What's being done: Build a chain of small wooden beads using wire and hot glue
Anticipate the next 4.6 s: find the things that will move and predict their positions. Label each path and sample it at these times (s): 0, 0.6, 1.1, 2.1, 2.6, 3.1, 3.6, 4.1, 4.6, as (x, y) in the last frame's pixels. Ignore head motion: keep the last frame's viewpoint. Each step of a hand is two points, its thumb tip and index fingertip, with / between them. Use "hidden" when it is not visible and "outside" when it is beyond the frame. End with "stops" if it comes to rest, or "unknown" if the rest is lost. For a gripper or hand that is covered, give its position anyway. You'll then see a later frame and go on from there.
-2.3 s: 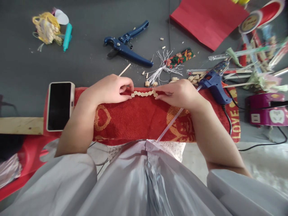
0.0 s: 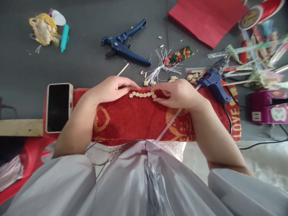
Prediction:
chain of small wooden beads: (143, 95) (143, 95) (143, 95) (143, 95) (144, 95) (143, 94) (144, 91) stops
left hand: (129, 89)/(139, 90) (126, 90)/(142, 92) (123, 87)/(135, 92) (128, 96)/(128, 95) (130, 98)/(127, 95) (130, 96)/(128, 94) (130, 91)/(128, 91) (130, 87)/(128, 89) (132, 87)/(130, 90)
right hand: (156, 98)/(151, 94) (153, 99)/(143, 94) (154, 97)/(148, 92) (155, 97)/(153, 94) (155, 97)/(152, 93) (156, 95)/(152, 93) (156, 91)/(153, 90) (157, 89)/(154, 88) (158, 86)/(156, 89)

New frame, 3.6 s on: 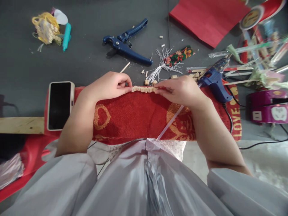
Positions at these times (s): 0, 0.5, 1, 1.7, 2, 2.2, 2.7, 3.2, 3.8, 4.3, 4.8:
left hand: (131, 90)/(129, 90) (131, 85)/(129, 88) (133, 86)/(131, 89) (133, 92)/(130, 90) (130, 95)/(128, 93) (131, 98)/(130, 94) (135, 99)/(142, 94) (136, 98)/(141, 91) (130, 96)/(131, 91) (131, 97)/(134, 91) (132, 100)/(135, 94)
right hand: (157, 90)/(154, 90) (158, 88)/(155, 87) (159, 85)/(157, 88) (158, 87)/(157, 87) (159, 93)/(157, 92) (157, 97)/(157, 94) (155, 96)/(146, 94) (157, 96)/(147, 92) (160, 94)/(155, 92) (166, 89)/(162, 92) (179, 72)/(173, 76)

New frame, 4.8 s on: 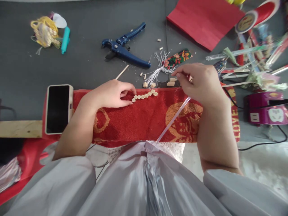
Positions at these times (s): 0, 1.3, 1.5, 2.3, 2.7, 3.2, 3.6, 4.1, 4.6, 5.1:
small wooden bead cluster: (153, 85) (153, 84) (142, 98) (137, 104) stops
left hand: (131, 102)/(134, 96) (130, 92)/(137, 91) (130, 93)/(136, 93) (131, 101)/(134, 97) (131, 102)/(134, 97) (137, 108)/(133, 102) (137, 107)/(131, 104) (138, 106)/(131, 105) (132, 106)/(131, 101) (132, 101)/(140, 96)
right hand: (177, 75)/(171, 79) (155, 84)/(152, 83) (144, 98)/(143, 98) (143, 99)/(137, 95) (144, 95)/(140, 96) (146, 94)/(144, 96) (145, 96)/(144, 99) (144, 97)/(143, 98) (148, 99)/(148, 100) (139, 106)/(142, 105)

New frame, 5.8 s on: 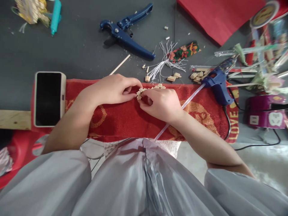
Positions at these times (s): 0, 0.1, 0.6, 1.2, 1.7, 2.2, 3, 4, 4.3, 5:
right hand: (142, 100)/(143, 100) (142, 99)/(144, 99) (170, 86)/(161, 81) (164, 94)/(158, 90) (166, 93)/(156, 88) (165, 93)/(155, 88) (161, 94)/(154, 91) (163, 95)/(154, 90) (163, 94)/(155, 89) (164, 93)/(156, 89)

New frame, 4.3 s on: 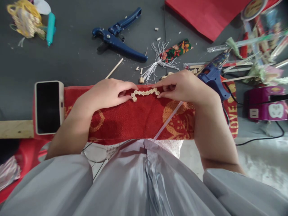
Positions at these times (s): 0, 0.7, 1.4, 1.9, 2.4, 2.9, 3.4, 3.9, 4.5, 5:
left hand: (130, 95)/(136, 89) (132, 94)/(136, 88) (132, 94)/(135, 89) (129, 96)/(134, 90) (127, 94)/(129, 90) (129, 104)/(128, 98) (131, 102)/(129, 101) stops
right hand: (159, 94)/(150, 90) (159, 93)/(152, 89) (158, 93)/(151, 90) (159, 93)/(151, 91) (157, 95)/(148, 88) (143, 93)/(142, 92) (141, 93)/(140, 92) (142, 93)/(140, 94) (143, 93)/(142, 96) (144, 94)/(143, 97)

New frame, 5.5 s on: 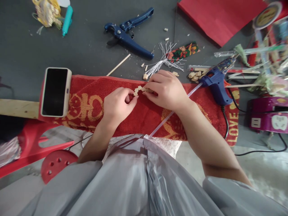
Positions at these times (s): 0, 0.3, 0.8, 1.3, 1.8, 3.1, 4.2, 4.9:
left hand: (133, 97)/(132, 96) (133, 97)/(132, 96) (133, 97)/(132, 96) (133, 97)/(133, 95) (136, 98)/(133, 89) (138, 99)/(139, 88) stops
right hand: (145, 90)/(144, 93) (145, 90)/(144, 93) (145, 91)/(145, 94) (146, 91)/(146, 95) (145, 91)/(146, 95) (145, 92)/(143, 94) (162, 93)/(155, 90) (146, 96)/(143, 91)

